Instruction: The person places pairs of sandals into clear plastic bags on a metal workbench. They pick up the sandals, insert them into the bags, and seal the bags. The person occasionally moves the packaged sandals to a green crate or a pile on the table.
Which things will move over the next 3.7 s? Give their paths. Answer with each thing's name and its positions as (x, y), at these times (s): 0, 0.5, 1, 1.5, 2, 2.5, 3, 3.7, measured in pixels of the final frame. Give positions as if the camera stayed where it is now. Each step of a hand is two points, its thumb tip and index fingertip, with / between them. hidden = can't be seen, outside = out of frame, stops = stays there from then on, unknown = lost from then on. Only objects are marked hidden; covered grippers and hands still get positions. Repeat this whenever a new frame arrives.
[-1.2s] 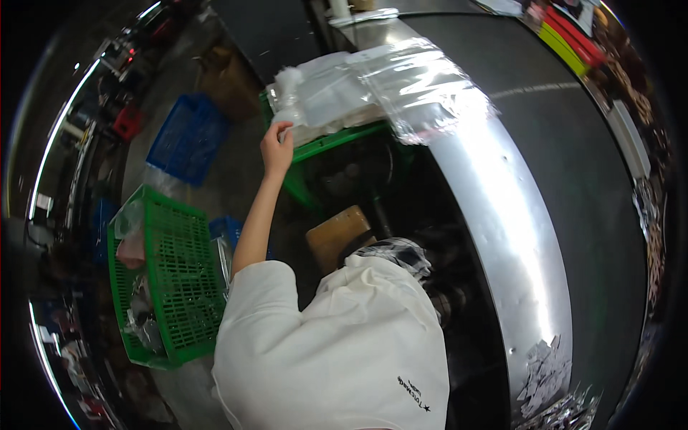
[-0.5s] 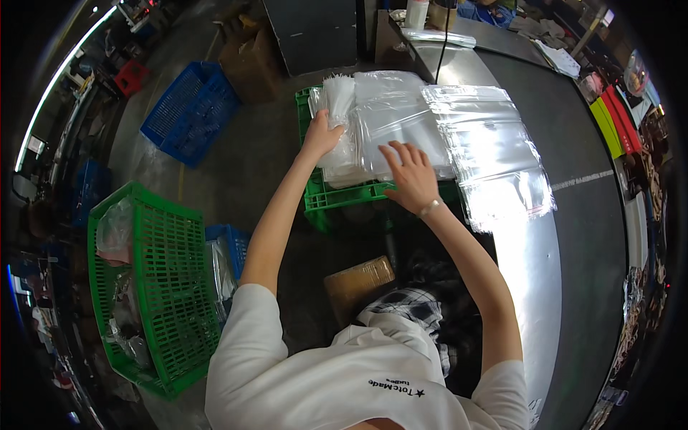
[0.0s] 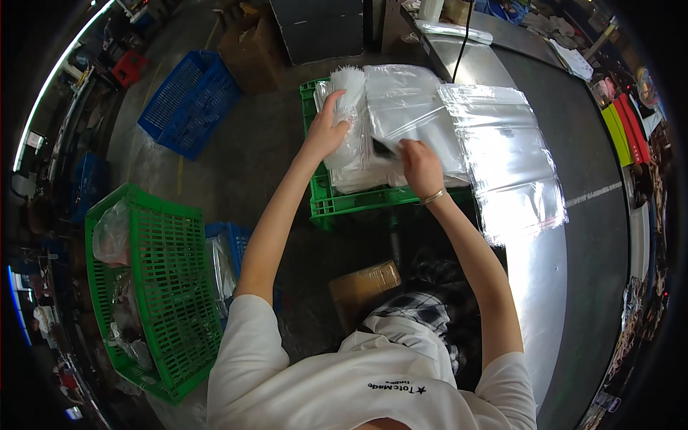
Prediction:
stack of clear plastic bags: (411, 116) (426, 101) (427, 101) (427, 100) (426, 100) (430, 136) stops
left hand: (348, 122)/(344, 96) (393, 117)/(366, 99) (411, 116)/(366, 97) (390, 118)/(359, 99) (366, 116)/(359, 98) (372, 104)/(353, 93) (533, 236)/(551, 214) (520, 354)/(539, 342)
right hand: (402, 149)/(406, 144) (452, 111)/(447, 119) (452, 114)/(448, 128) (450, 116)/(446, 131) (446, 118)/(443, 129) (389, 195)/(398, 167) (453, 377)/(460, 377) (448, 367)/(453, 365)

